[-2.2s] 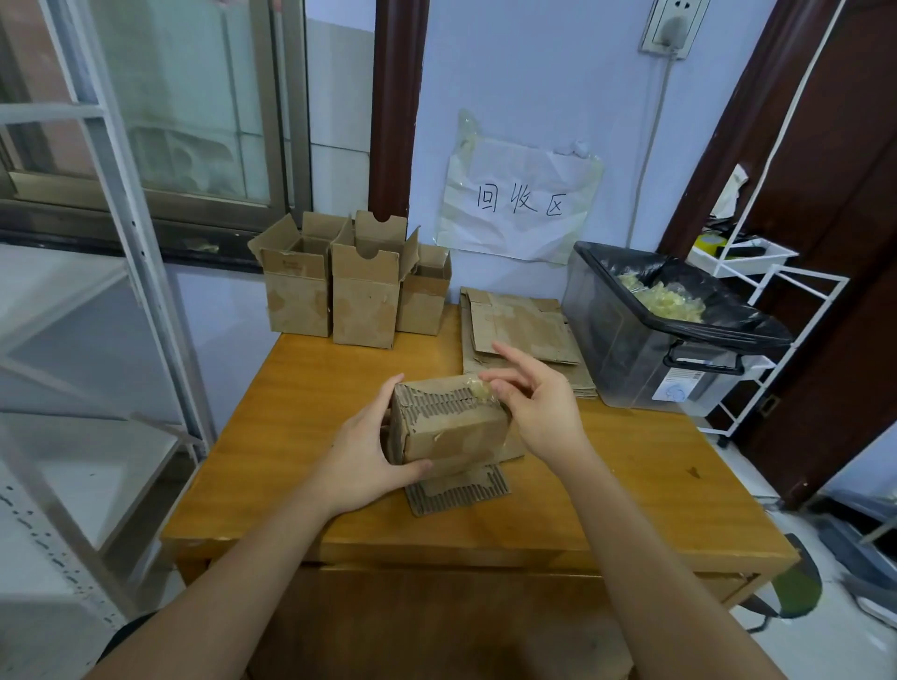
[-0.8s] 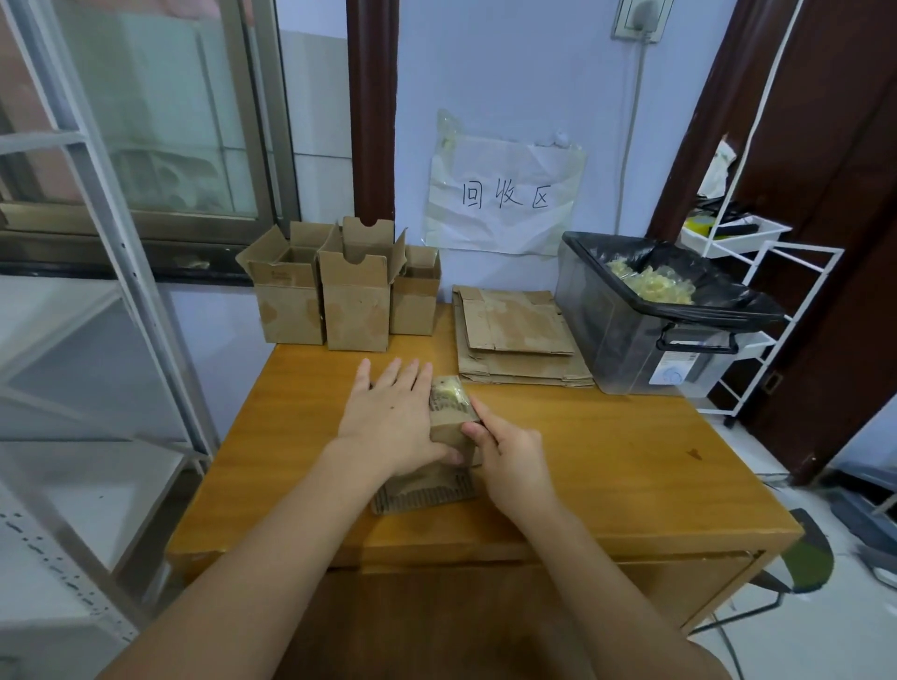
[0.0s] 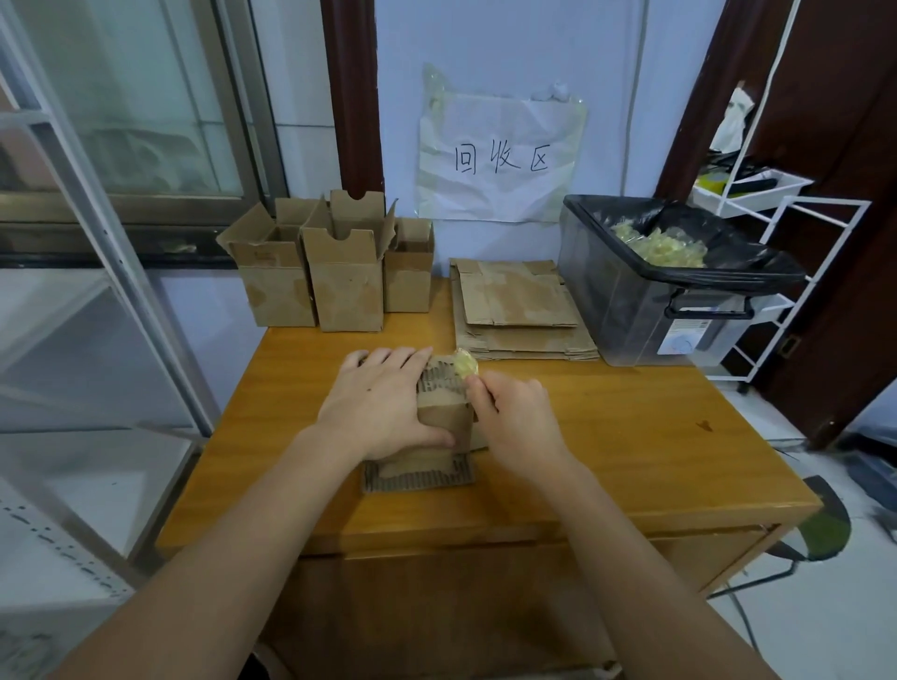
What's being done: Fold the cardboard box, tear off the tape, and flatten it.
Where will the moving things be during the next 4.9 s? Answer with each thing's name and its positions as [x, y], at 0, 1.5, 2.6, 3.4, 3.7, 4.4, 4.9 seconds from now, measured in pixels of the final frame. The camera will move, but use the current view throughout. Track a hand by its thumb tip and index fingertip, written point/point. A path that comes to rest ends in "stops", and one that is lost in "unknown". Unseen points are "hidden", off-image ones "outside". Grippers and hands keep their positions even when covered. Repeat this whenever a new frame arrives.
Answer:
small cardboard box with torn surface: [428, 414] [413, 417] [417, 416] [418, 418] [411, 404] [403, 405] [393, 403]
strip of yellowish clear tape: [465, 365] [438, 365] [449, 371] [443, 374] [424, 366] [413, 385] [402, 392]
left hand: [466, 435]/[433, 338] [439, 440]/[436, 348] [445, 442]/[438, 348] [441, 445]/[442, 347] [413, 421]/[414, 345] [428, 448]/[406, 369] [412, 453]/[406, 365]
right hand: [472, 374]/[480, 413] [444, 430]/[448, 378] [461, 385]/[461, 396] [461, 436]/[452, 396] [441, 453]/[444, 396] [420, 439]/[431, 437] [406, 430]/[386, 415]

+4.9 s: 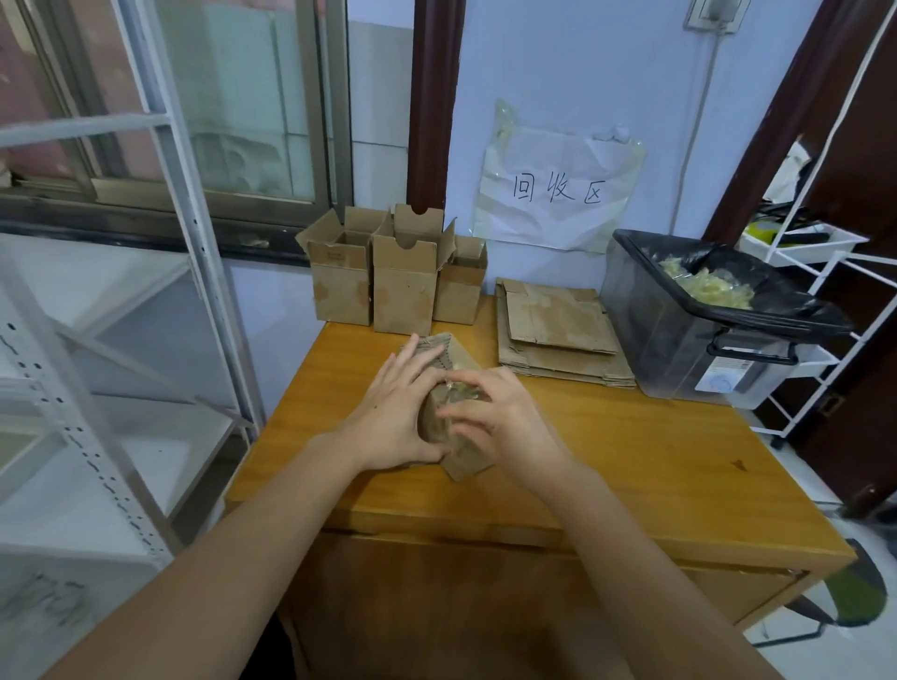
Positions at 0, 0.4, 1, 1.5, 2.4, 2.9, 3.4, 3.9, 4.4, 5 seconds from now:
small cardboard box with torn surface: [443, 401] [443, 402] [448, 402] [451, 403] [453, 406] [453, 392] [454, 388] [452, 389] [457, 394] [463, 401]
strip of yellowish clear tape: [454, 391] [454, 398] [469, 377] [483, 387] [474, 398] [471, 406] [477, 405] [475, 403] [480, 417] [483, 438]
left hand: [455, 449]/[458, 368] [457, 447]/[454, 369] [455, 449]/[454, 370] [454, 449]/[456, 369] [473, 437]/[460, 370] [448, 411]/[458, 348] [464, 426]/[467, 357] [473, 424]/[465, 360] [480, 437]/[462, 376] [479, 446]/[464, 386]
right hand: [453, 426]/[438, 410] [452, 432]/[447, 427] [471, 408]/[475, 360] [493, 406]/[491, 402] [481, 409]/[470, 390] [479, 419]/[477, 391] [467, 418]/[472, 389] [468, 411]/[478, 396] [494, 430]/[488, 416] [488, 436]/[485, 405]

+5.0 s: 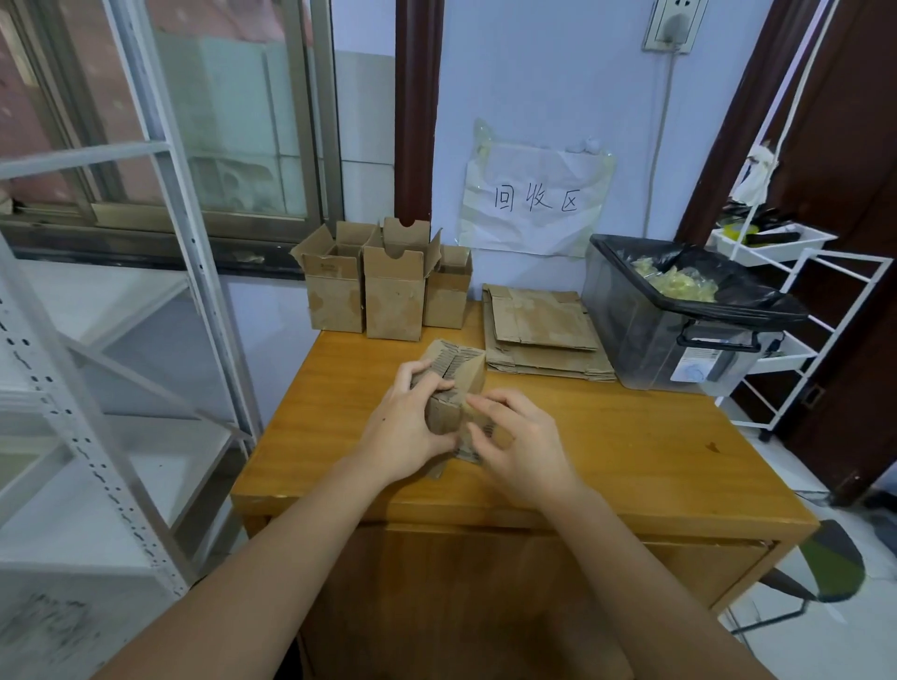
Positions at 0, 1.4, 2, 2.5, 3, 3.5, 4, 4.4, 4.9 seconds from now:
small cardboard box with torn surface: [451, 395] [557, 399] [560, 400] [562, 399] [559, 401] [545, 406] [485, 423] [475, 421] [474, 420]
strip of yellowish clear tape: [469, 428] [643, 339] [743, 292] hidden hidden hidden hidden hidden hidden
left hand: [467, 436]/[452, 382] [563, 437]/[562, 384] [558, 439]/[557, 382] [559, 440]/[557, 381] [561, 440]/[558, 381] [541, 438]/[553, 386] [479, 460]/[502, 397] [471, 447]/[447, 385] [501, 436]/[469, 368]
right hand: [475, 425]/[470, 397] [655, 343]/[657, 340] [747, 292]/[738, 286] [748, 292]/[729, 304] [724, 315]/[718, 307] [530, 430]/[553, 375] [482, 449]/[512, 372] [482, 448]/[504, 373] [490, 444]/[473, 383]

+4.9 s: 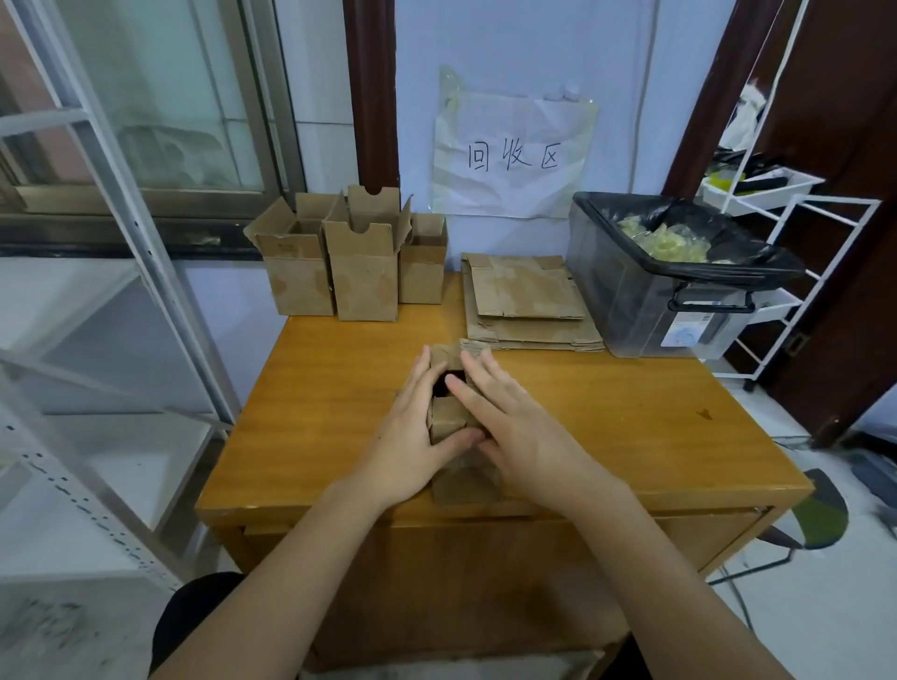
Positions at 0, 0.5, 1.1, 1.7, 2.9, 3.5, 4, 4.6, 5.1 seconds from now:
small cardboard box with torn surface: [455, 411] [468, 409] [459, 404] [439, 397] [431, 399] [421, 404] [429, 402] [430, 392] [426, 385]
left hand: [485, 428]/[448, 354] [477, 430]/[443, 356] [469, 472]/[436, 373] [449, 468]/[457, 392] [423, 375]/[381, 319] [439, 421]/[390, 339] [438, 427]/[388, 337] [417, 400]/[359, 334] [427, 445]/[361, 363]
right hand: [474, 433]/[452, 370] [495, 425]/[502, 377] [430, 431]/[498, 365] [469, 430]/[475, 367] [469, 429]/[469, 368] [428, 414]/[433, 361] [481, 390]/[483, 355] [464, 436]/[494, 365] [449, 446]/[493, 364]

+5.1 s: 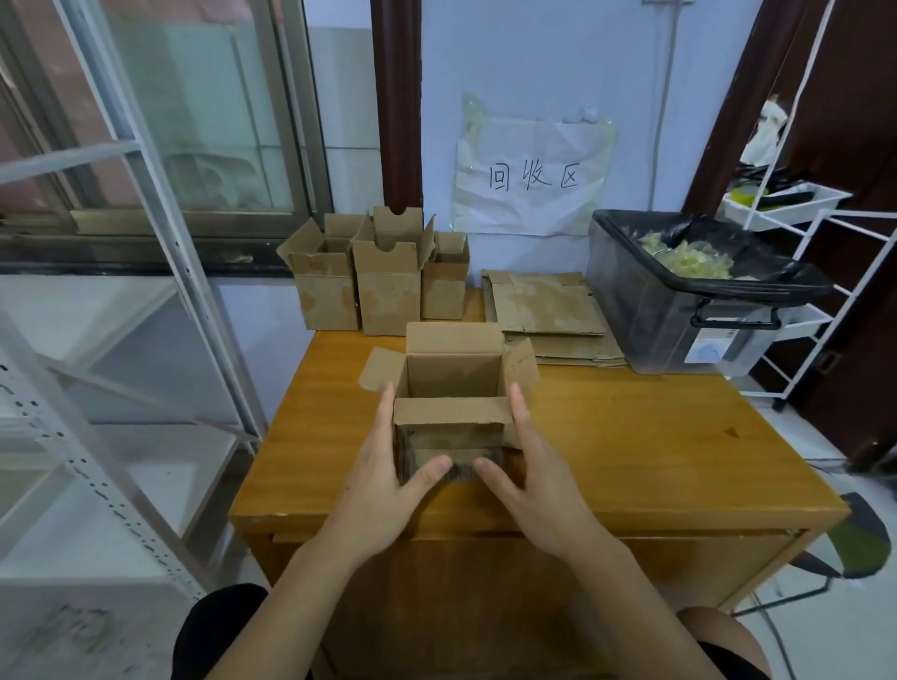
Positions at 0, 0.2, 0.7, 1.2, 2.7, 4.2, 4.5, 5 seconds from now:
small cardboard box with torn surface: [451, 398] [454, 387] [466, 379] [466, 406] [503, 438] [463, 431] [461, 432] [465, 425]
left hand: [452, 456]/[389, 376] [450, 440]/[375, 354] [432, 376]/[421, 341] [427, 392]/[433, 360] [523, 448]/[482, 394] [462, 410]/[424, 374] [463, 416]/[419, 376] [460, 410]/[411, 357]
right hand: [473, 458]/[517, 378] [480, 449]/[541, 355] [501, 403]/[519, 345] [501, 406]/[510, 365] [522, 425]/[530, 394] [469, 410]/[493, 378] [473, 423]/[489, 388] [476, 419]/[499, 365]

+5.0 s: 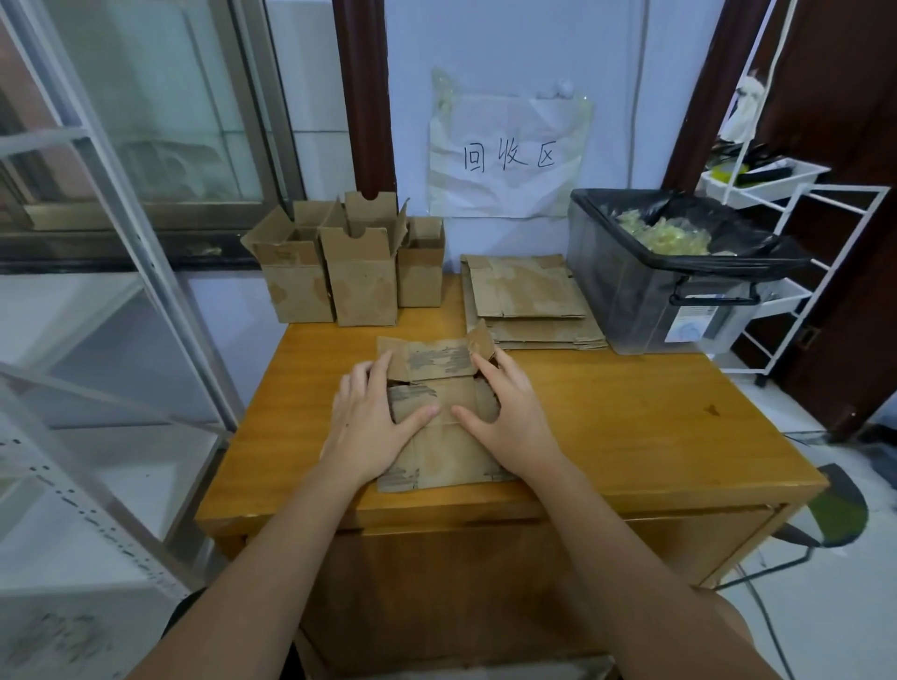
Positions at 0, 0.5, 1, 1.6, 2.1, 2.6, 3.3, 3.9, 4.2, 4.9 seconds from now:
small cardboard box with torn surface: [443, 414] [444, 398] [508, 288] [516, 293] [515, 289] [508, 280] [518, 279] stops
open cardboard box with flared flaps: [293, 265] [293, 265] [293, 265] [293, 265] [293, 265] [293, 265] [293, 265] [297, 260] [294, 256] [281, 316]
left hand: [437, 399]/[385, 346] [434, 400]/[385, 338] [508, 300]/[463, 250] [522, 285]/[485, 267] [515, 287]/[507, 283] [486, 306]/[482, 288] [337, 293]/[297, 244] [298, 273]/[258, 248] [293, 271]/[273, 245] [280, 367]/[232, 321]
right hand: [453, 407]/[476, 351] [460, 401]/[492, 338] [523, 289]/[548, 254] [529, 281]/[533, 276] [523, 288]/[531, 287] [520, 290]/[527, 283] [372, 289]/[370, 247] [280, 295]/[303, 253] [279, 292]/[304, 247] [289, 361]/[307, 303]

